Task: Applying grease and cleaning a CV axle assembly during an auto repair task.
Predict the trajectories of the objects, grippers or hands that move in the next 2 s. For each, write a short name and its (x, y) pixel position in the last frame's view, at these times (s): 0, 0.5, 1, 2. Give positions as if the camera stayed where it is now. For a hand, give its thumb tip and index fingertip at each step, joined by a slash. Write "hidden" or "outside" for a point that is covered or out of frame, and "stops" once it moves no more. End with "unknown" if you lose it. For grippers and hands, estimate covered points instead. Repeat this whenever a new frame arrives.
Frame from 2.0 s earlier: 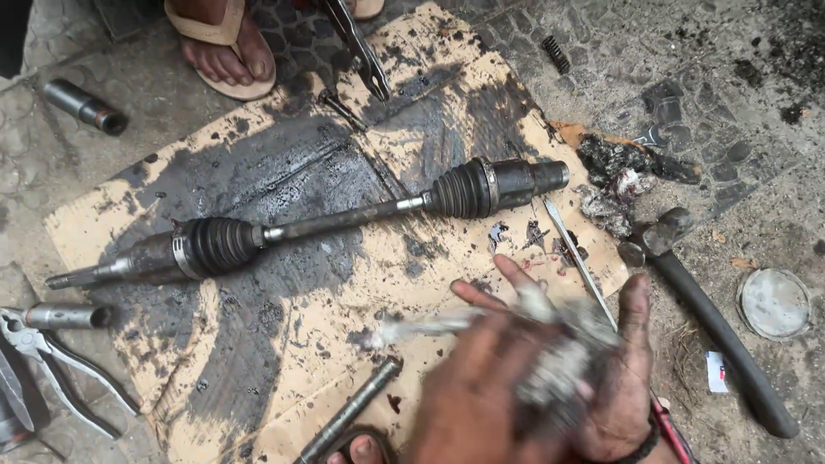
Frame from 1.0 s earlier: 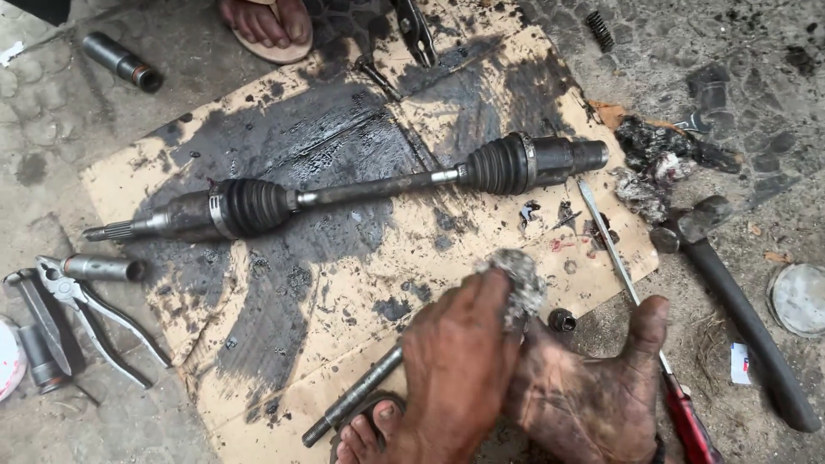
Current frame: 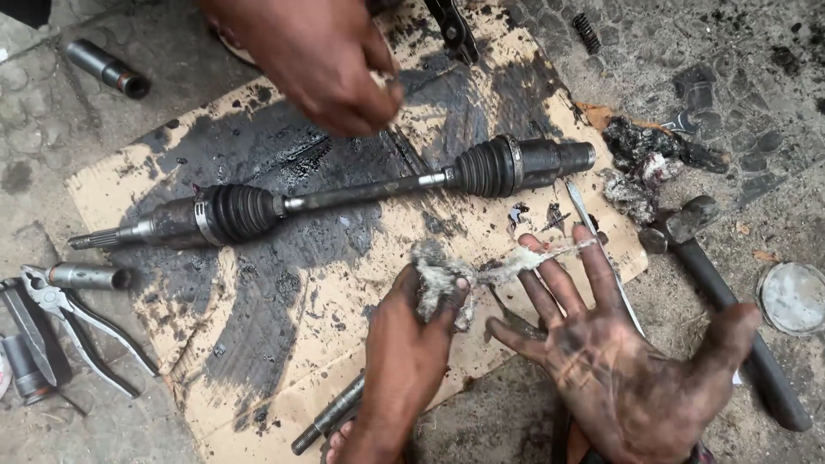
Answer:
greasy white cotton rag: (442, 284) (539, 370) (526, 322) (474, 355)
left hand: (457, 312)/(441, 285) (515, 402)/(497, 390) (495, 384)/(489, 341) (460, 342)/(451, 310)
right hand: (737, 311)/(569, 240) (638, 292)/(560, 257) (538, 357)/(528, 321) (512, 380)/(515, 318)

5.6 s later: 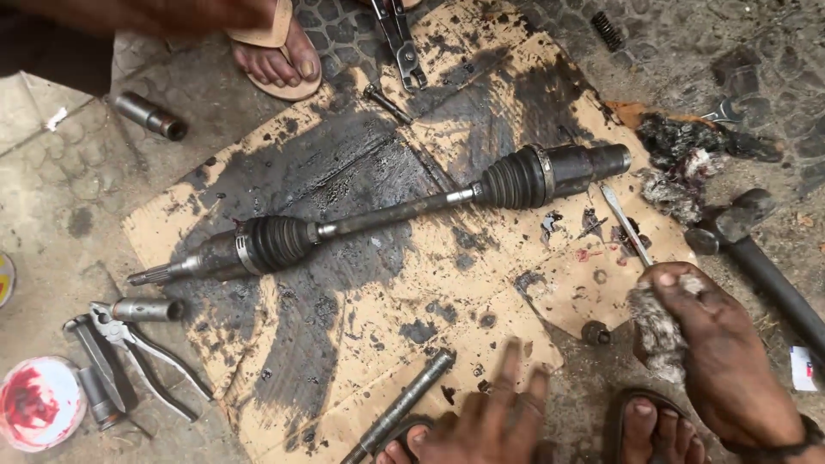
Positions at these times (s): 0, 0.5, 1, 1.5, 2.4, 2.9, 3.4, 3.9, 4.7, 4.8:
greasy white cotton rag: (660, 329) (529, 442) (605, 359) (601, 388) (591, 462) (494, 446) (598, 403) (543, 339) (521, 327) (478, 390)
left hand: outside/(490, 394) (493, 397)/(509, 345) (546, 435)/(507, 347) outside/(602, 403) (567, 460)/(435, 301) (468, 408)/(460, 325) (526, 368)/(394, 297) (498, 376)/(396, 300) (320, 428)/(378, 295) (337, 437)/(384, 289)
right hand: (665, 299)/(644, 295) (511, 428)/(504, 394) (605, 338)/(595, 348) (528, 394)/(526, 380) outside/(576, 461) (474, 462)/(467, 431) (570, 382)/(572, 361) (533, 330)/(529, 307) (514, 333)/(509, 306) (481, 372)/(476, 341)

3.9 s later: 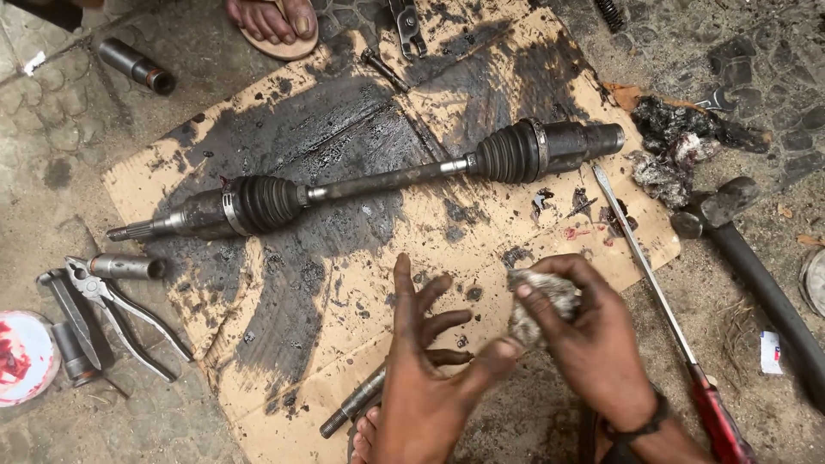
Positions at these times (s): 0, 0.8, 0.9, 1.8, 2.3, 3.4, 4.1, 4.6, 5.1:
greasy white cotton rag: (541, 307) (520, 294) (476, 352) (437, 411) (447, 387) (504, 347) (483, 345) (566, 263) (517, 278)
left hand: (495, 335)/(396, 262) (318, 363)/(378, 251) (334, 368)/(385, 244) (301, 378)/(319, 230) (321, 350)/(357, 239) (380, 371)/(401, 256) (398, 336)/(430, 253) (415, 343)/(470, 244) (553, 407)/(504, 293)
right hand: (532, 297)/(529, 275) (513, 299)/(508, 272) (479, 334)/(474, 304) (456, 416)/(430, 376) (457, 382)/(438, 351) (521, 336)/(513, 307) (526, 320)/(509, 291) (579, 259)/(577, 234) (522, 278)/(526, 250)

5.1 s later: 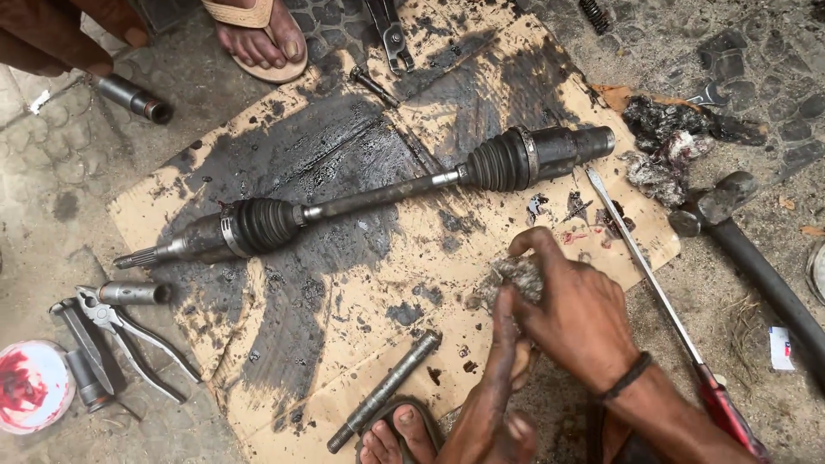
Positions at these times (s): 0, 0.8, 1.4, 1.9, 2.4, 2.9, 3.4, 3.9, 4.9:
greasy white cotton rag: (513, 281) (535, 290) (552, 289) (480, 309) (460, 398) (544, 326) (470, 348) (366, 278) (421, 326)
left hand: (549, 414)/(499, 298) (450, 372)/(503, 322) (407, 355)/(498, 300) (415, 349)/(486, 317) (378, 332)/(437, 262) (463, 408)/(410, 289) (480, 365)/(473, 333) (373, 281)/(371, 264) (411, 304)/(429, 314)
right hand: (518, 281)/(520, 252) (518, 295)/(517, 273) (543, 291)/(535, 275) (495, 301)/(486, 268) (464, 395)/(439, 358) (579, 305)/(525, 299) (625, 250)/(465, 277) (493, 428)/(458, 319) (478, 417)/(451, 367)

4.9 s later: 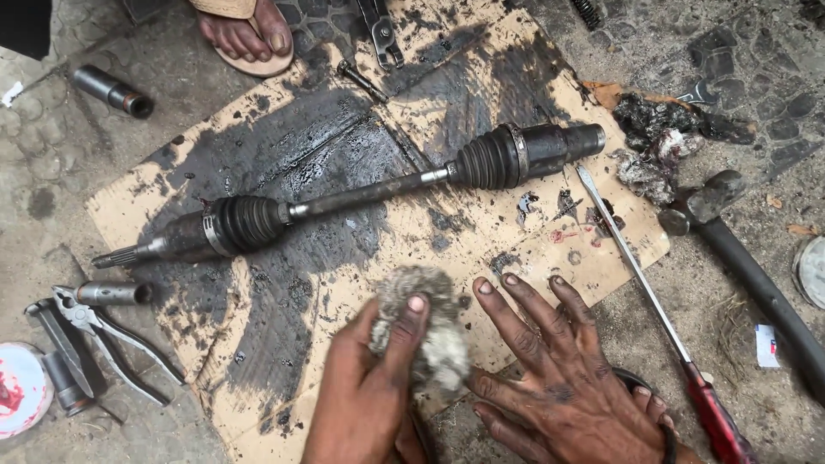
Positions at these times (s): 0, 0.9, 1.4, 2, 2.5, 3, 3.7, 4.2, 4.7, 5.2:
greasy white cotton rag: (423, 329) (519, 343) (482, 351) (485, 339) (484, 349) (547, 376) (540, 346) (541, 306) (538, 323) (547, 339)
CV axle with black rubber boots: (367, 193) (367, 193) (367, 193) (367, 193) (367, 193) (367, 193) (367, 193) (367, 193) (381, 182) (390, 197)
left hand: (413, 306)/(430, 316) (504, 372)/(494, 349) (478, 324)/(485, 321) (461, 325)/(475, 281) (451, 317)/(436, 232) (413, 325)/(424, 225) (555, 394)/(524, 319) (517, 292)/(476, 217) (519, 209)/(486, 154) (527, 236)/(499, 162)

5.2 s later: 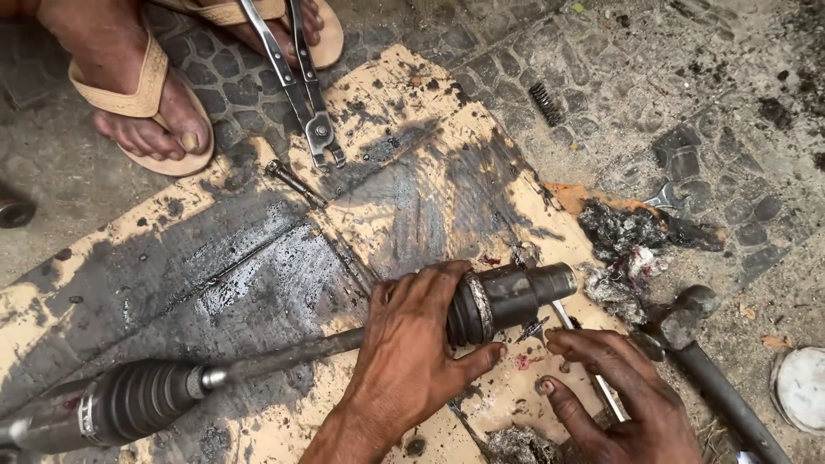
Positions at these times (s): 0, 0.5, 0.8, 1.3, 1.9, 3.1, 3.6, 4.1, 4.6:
greasy white cotton rag: (520, 446) (520, 446) (520, 446) (520, 446) (520, 446) (520, 446) (509, 459) (528, 458) (558, 436)
CV axle with black rubber boots: (316, 348) (307, 360) (307, 372) (314, 387) (334, 355) (338, 369) (357, 349) (338, 360) (327, 365)
left hand: (493, 359)/(459, 263) (492, 357)/(458, 273) (494, 354)/(459, 275) (499, 348)/(464, 276) (494, 366)/(448, 259) (500, 364)/(453, 254) (513, 336)/(473, 252) (509, 333)/(471, 260) (518, 333)/(474, 256)
right hand: (548, 389)/(551, 337) (554, 414)/(547, 367) (539, 427)/(537, 382) (538, 429)/(531, 369) (547, 334)/(522, 256) (572, 309)/(537, 238) outside/(511, 409) (543, 463)/(508, 411) (575, 447)/(539, 362)

